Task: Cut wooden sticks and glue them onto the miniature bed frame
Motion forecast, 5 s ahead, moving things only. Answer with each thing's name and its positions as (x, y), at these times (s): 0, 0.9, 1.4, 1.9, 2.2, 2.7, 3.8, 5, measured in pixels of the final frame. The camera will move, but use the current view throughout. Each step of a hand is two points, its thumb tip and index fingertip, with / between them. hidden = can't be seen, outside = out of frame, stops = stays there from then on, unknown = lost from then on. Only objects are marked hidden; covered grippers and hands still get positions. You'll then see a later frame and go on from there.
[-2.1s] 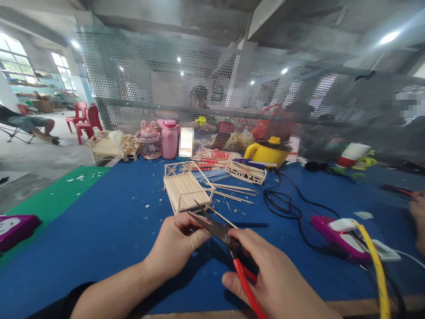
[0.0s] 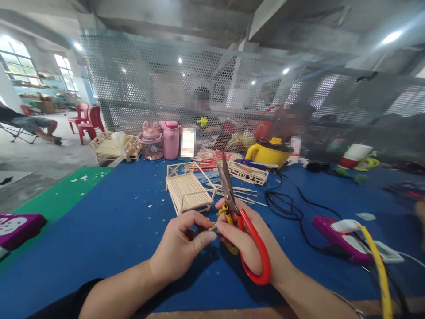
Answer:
red and yellow handled scissors: (235, 213) (233, 235) (232, 237) (230, 235) (232, 236) (233, 237) (232, 212) (228, 237)
left hand: (216, 232)/(212, 230) (213, 221)/(214, 218) (211, 225)/(213, 227) (210, 225)/(215, 223) (211, 230)/(213, 224) (212, 224)/(212, 226) (211, 220)/(214, 219) (208, 221)/(212, 222)
right hand: (216, 220)/(216, 208) (226, 260)/(226, 227) (222, 258)/(225, 233) (223, 256)/(225, 226) (222, 261)/(225, 223) (218, 252)/(226, 238) (212, 214)/(212, 201) (213, 262)/(220, 232)

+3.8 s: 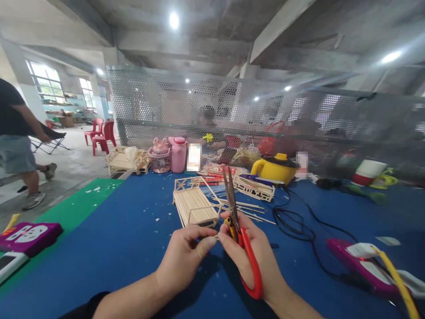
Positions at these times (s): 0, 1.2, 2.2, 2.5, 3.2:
red and yellow handled scissors: (238, 229) (235, 255) (238, 261) (230, 254) (240, 270)
short wooden stick piece: (216, 236) hidden (202, 223) (223, 217) (228, 229)
left hand: (217, 236)/(220, 236) (215, 237)/(219, 238) (202, 221)/(197, 222) (222, 221)/(215, 221) (229, 231)/(224, 232)
right hand: (219, 230)/(219, 217) (220, 281)/(226, 249) (243, 255)/(220, 256) (239, 263)/(206, 244) (253, 296)/(213, 254)

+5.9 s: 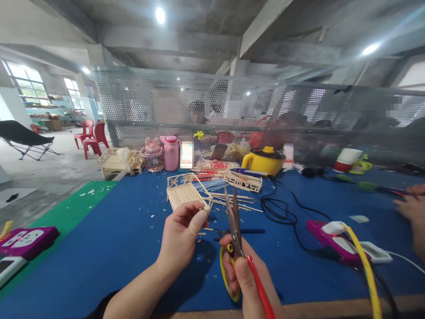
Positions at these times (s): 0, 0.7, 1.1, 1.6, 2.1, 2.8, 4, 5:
red and yellow handled scissors: hidden (238, 244) (239, 244) (240, 244) (259, 223) (253, 213) stops
short wooden stick piece: (207, 207) (214, 219) hidden hidden hidden (174, 187) (184, 211) (185, 216)
left hand: (208, 210)/(205, 208) (215, 224)/(216, 221) (219, 230)/(217, 227) (218, 230)/(218, 229) (227, 267)/(232, 271) (176, 189)/(174, 190) (185, 221)/(180, 210) (184, 217)/(185, 220)

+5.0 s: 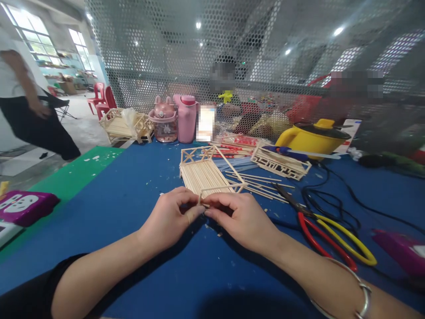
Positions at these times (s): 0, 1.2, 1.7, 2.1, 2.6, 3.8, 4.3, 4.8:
blue hot glue gun: (294, 154) (294, 154) (294, 154) (294, 154) (294, 154) (294, 154) (293, 146) (283, 160)
short wooden stick piece: (205, 206) (205, 202) (205, 204) (209, 203) (207, 202) (187, 173) (191, 182) (193, 190)
left hand: (204, 206)/(203, 209) (205, 207)/(206, 210) (205, 206)/(207, 208) (207, 206)/(209, 208) (208, 205)/(206, 212) (187, 178)/(188, 176) (190, 182)/(193, 182) (193, 190)/(197, 192)
right hand: (206, 210)/(200, 207) (210, 200)/(201, 203) (207, 200)/(197, 199) (210, 204)/(202, 201) (210, 203)/(205, 205) unknown

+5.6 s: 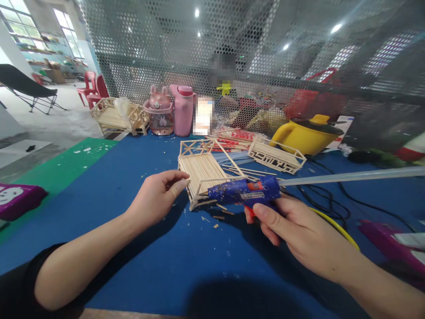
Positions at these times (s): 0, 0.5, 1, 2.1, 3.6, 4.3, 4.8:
blue hot glue gun: (252, 192) (251, 191) hidden (303, 135) (294, 149) stops
short wooden stick piece: (188, 180) (189, 180) (189, 180) (203, 185) (203, 190) stops
left hand: (189, 180)/(189, 179) (189, 180)/(190, 179) (189, 181)/(189, 178) (195, 196)/(207, 190) (198, 200)/(194, 194) (199, 201)/(194, 195) (198, 201)/(194, 202)

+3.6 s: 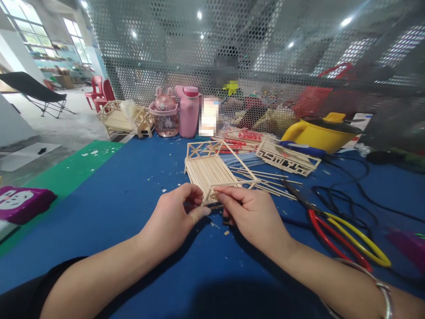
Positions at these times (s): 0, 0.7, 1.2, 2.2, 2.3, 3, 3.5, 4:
left hand: (208, 206)/(203, 200) (208, 207)/(203, 200) (207, 207)/(203, 208) (211, 204)/(213, 208) (212, 204)/(215, 210) (212, 204)/(214, 207) (211, 205)/(212, 203) (214, 204)/(220, 210)
right hand: (217, 194)/(210, 189) (214, 195)/(206, 196) (213, 195)/(207, 199) (215, 196)/(210, 204) (215, 195)/(210, 206) (220, 199)/(208, 195) (222, 200)/(209, 191) (219, 193)/(210, 200)

